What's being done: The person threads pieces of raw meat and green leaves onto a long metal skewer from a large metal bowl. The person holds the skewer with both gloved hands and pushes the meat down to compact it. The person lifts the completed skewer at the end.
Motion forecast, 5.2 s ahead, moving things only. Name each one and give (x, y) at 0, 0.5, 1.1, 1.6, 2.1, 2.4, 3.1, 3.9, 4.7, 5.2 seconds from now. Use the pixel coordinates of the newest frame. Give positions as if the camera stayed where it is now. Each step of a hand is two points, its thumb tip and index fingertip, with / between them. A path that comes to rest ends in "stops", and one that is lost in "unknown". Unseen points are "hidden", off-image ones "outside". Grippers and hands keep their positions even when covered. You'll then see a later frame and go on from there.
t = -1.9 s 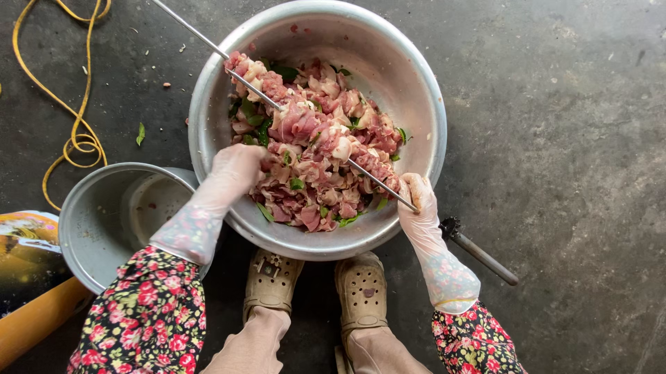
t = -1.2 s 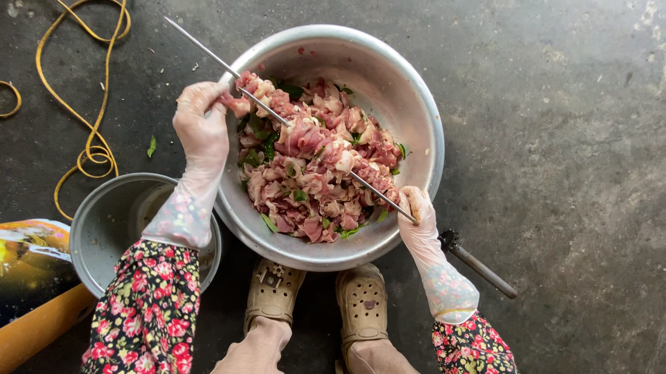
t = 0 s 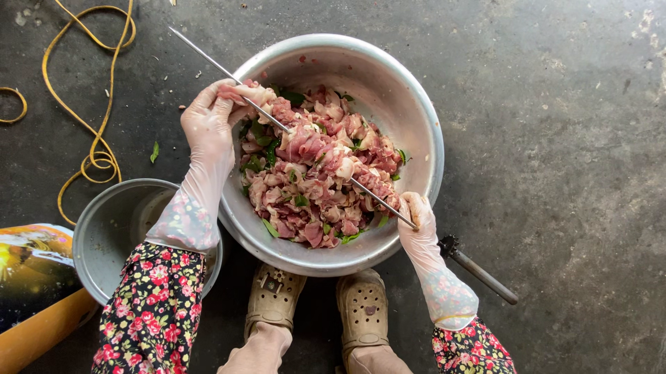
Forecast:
two-pronged metal skewer with dark handle: (336, 166) (335, 166) (327, 165) (323, 163) (325, 157) (328, 158) (329, 164) (337, 163) stops
pink fatty meat slice: (243, 93) (254, 100) (286, 131) (356, 187) (355, 185) (358, 185) (364, 192) hidden hidden hidden
small white chunk: hidden hidden hidden hidden hidden hidden (235, 96) (331, 160) stops
small green leaf: hidden hidden hidden hidden hidden hidden hidden hidden (248, 90) (269, 110)
left hand: (231, 88)/(238, 84) (247, 99)/(249, 88) (266, 113)/(279, 118) (348, 178)/(359, 176) (313, 189)/(310, 183) (301, 186)/(302, 174) (241, 97)/(242, 92) (301, 161)/(308, 151) (237, 92)/(236, 89) (280, 155)/(284, 150)
right hand: (402, 202)/(402, 199) (403, 200)/(402, 198) (394, 199)/(395, 197) (395, 191)/(389, 199) (402, 197)/(391, 197) (394, 206)/(388, 204) (403, 204)/(394, 203) (410, 199)/(399, 201) stops

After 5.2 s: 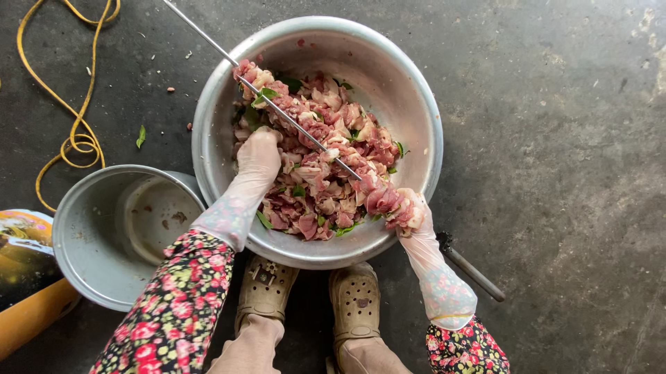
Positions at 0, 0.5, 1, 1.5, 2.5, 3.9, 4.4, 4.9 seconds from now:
small red meat piece: hidden (267, 146) (238, 82) (241, 75) (351, 179) (358, 178) hidden hidden
red and white meat slice: hidden hidden hidden hidden hidden (264, 139) (228, 81) (246, 79)
left hand: (274, 144)/(278, 139) (268, 150)/(266, 147) (243, 87)/(239, 71) (240, 79)/(244, 71) (308, 206)/(309, 202) (259, 143)/(261, 125) (230, 82)/(232, 75) (249, 79)/(247, 67)

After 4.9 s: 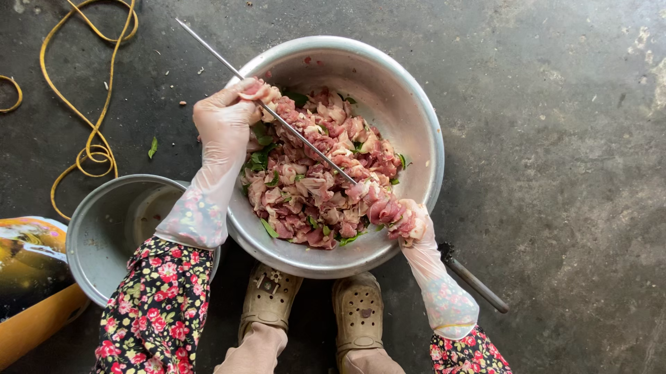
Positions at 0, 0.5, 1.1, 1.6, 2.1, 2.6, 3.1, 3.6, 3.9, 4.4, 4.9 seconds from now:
two-pronged metal skewer with dark handle: (335, 166) (333, 162) (336, 162) (335, 163) (335, 161) (331, 158) (334, 162) (334, 164) (335, 164) (331, 153) (329, 155)
red and white meat slice: (255, 91) (282, 120) (290, 121) (285, 118) (289, 117) (317, 144) (317, 145) (317, 147) (318, 147) (343, 160) (348, 169)
small pale chunk: hidden hidden (248, 112) (245, 89) (271, 106) (301, 138) (302, 141) (301, 144) (302, 143) hidden hidden
pale pink meat piece: hidden hidden hidden hidden hidden hidden (264, 144) (243, 100) (249, 88) (329, 149) (328, 162)
left hand: (258, 91)/(256, 80) (282, 134)/(256, 85) (241, 108)/(247, 108) (246, 89)/(244, 77) (278, 101)/(284, 85) (272, 197)/(274, 191) (271, 155)/(272, 145) (241, 97)/(242, 92) (249, 83)/(250, 80) (320, 156)/(332, 139) (320, 212)/(319, 209)
right hand: (406, 206)/(394, 208) (412, 205)/(401, 205) (413, 205)/(401, 204) (408, 211)/(401, 207) (417, 204)/(406, 203) (413, 206)/(405, 204) (405, 206)/(395, 208) stops

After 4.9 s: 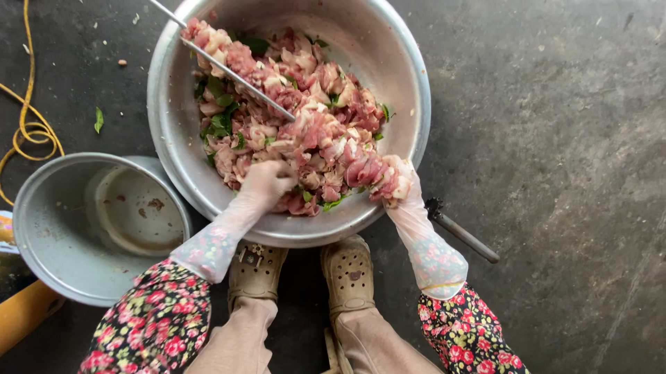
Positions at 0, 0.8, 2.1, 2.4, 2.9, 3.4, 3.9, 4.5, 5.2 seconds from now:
two-pronged metal skewer with dark handle: (300, 117) (307, 125) stops
long pointed green leaf: hidden (194, 37) (245, 63) (246, 65) (238, 78) (262, 82) (267, 85) (263, 86) (261, 86)
dark pink meat strip: hidden hidden (212, 115) (192, 66) (230, 64) (246, 69) (250, 73) (248, 72) (244, 70)
thin pale meat strip: hidden hidden hidden hidden hidden (214, 109) (184, 68) (176, 40) (181, 51)
left hand: (297, 180)/(296, 177) (183, 42)/(179, 37) (211, 101)/(212, 91) (186, 65)/(187, 52) (223, 78)/(228, 57) (223, 113)/(220, 98) (168, 68)/(160, 49) (184, 40)/(176, 24) (187, 49)/(190, 40)
right hand: (388, 168)/(380, 168) (391, 172)/(384, 169) (394, 167)/(385, 168) (402, 163)/(388, 167) (394, 166)/(381, 170) (397, 163)/(383, 171) (398, 167)/(387, 167) (393, 171)/(385, 168) (393, 170)/(384, 168)

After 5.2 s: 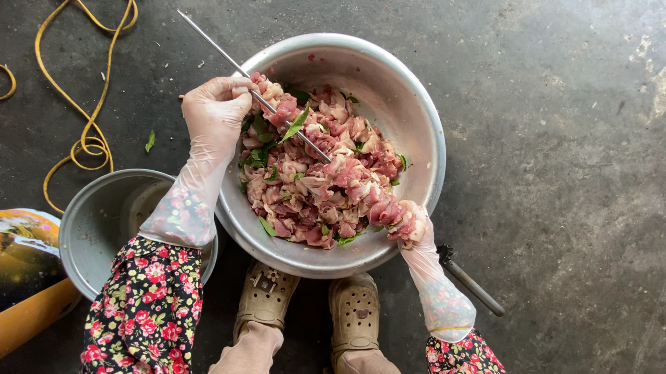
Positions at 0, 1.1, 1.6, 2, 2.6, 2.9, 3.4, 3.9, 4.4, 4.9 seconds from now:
two-pronged metal skewer with dark handle: (334, 163) (334, 165) (337, 164) (330, 155) (328, 160) (331, 159) (330, 161) (329, 163) (339, 164) (349, 151)
long pointed green leaf: (296, 125) (296, 126) (298, 124) (326, 153) (338, 165) (342, 163) (341, 164) (341, 167) (345, 170) (350, 155)
dark pink meat strip: (283, 110) (284, 111) (286, 110) (323, 141) hidden hidden hidden hidden hidden hidden
thin pale meat strip: (243, 91) (245, 98) (254, 91) (312, 135) (324, 164) (325, 163) (325, 163) hidden hidden hidden
left hand: (249, 91)/(253, 84) (246, 89)/(249, 90) (251, 93)/(259, 81) (312, 143)/(322, 132) (294, 203)/(293, 196) (293, 210)/(294, 203) (299, 206)/(298, 203) (244, 157)/(255, 156) (300, 208)/(300, 208) (272, 112)/(278, 108)
right hand: (405, 211)/(397, 208) (403, 212)/(395, 210) (415, 206)/(401, 207) (403, 211)/(397, 207) (408, 210)/(401, 207) (403, 211)/(398, 208) (405, 210)/(398, 209) (409, 210)/(401, 209) (410, 209)/(400, 208) (410, 188)/(398, 189)

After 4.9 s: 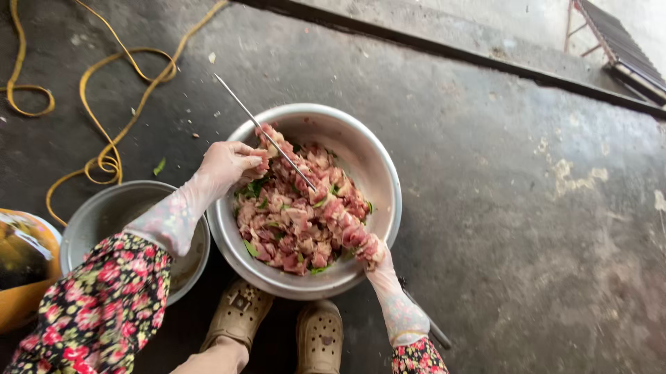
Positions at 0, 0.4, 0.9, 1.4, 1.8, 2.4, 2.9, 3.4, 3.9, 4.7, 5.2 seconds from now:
two-pronged metal skewer with dark handle: (322, 197) (314, 205) (318, 214) (313, 210) (318, 208) (318, 212) (321, 211) (314, 212) (316, 218) (308, 210) (310, 212)
long pointed green leaf: (323, 202) (316, 210) (325, 221) hidden hidden hidden hidden hidden hidden hidden hidden
pink meat chunk: (257, 163) (243, 145) (307, 194) (319, 216) (325, 215) (325, 220) hidden hidden hidden hidden hidden
red meat chunk: hidden hidden hidden hidden (260, 195) (256, 151) (326, 220) (319, 218) stops
narrow green leaf: hidden hidden hidden (247, 253) (247, 253) (247, 253) (254, 230) (260, 209) (249, 153) (315, 210) (308, 213)
left hand: (261, 157)/(266, 154) (245, 145)/(250, 138) (294, 197)/(308, 188) (264, 269)/(265, 266) (259, 196)/(266, 194) (254, 157)/(264, 149) (295, 232)/(305, 220) (252, 216)/(256, 211) (241, 149)/(248, 147) (301, 222)/(311, 217) (273, 249)/(271, 244)
right hand: (374, 232)/(364, 233) (372, 243)/(362, 243) (376, 261)/(364, 263) (384, 256)/(374, 254) (380, 253)/(369, 256) (380, 256)/(367, 259) (388, 257)/(375, 260) (379, 257)/(367, 261) (378, 255)/(366, 259) (377, 251)/(363, 256) (374, 256)/(368, 254)

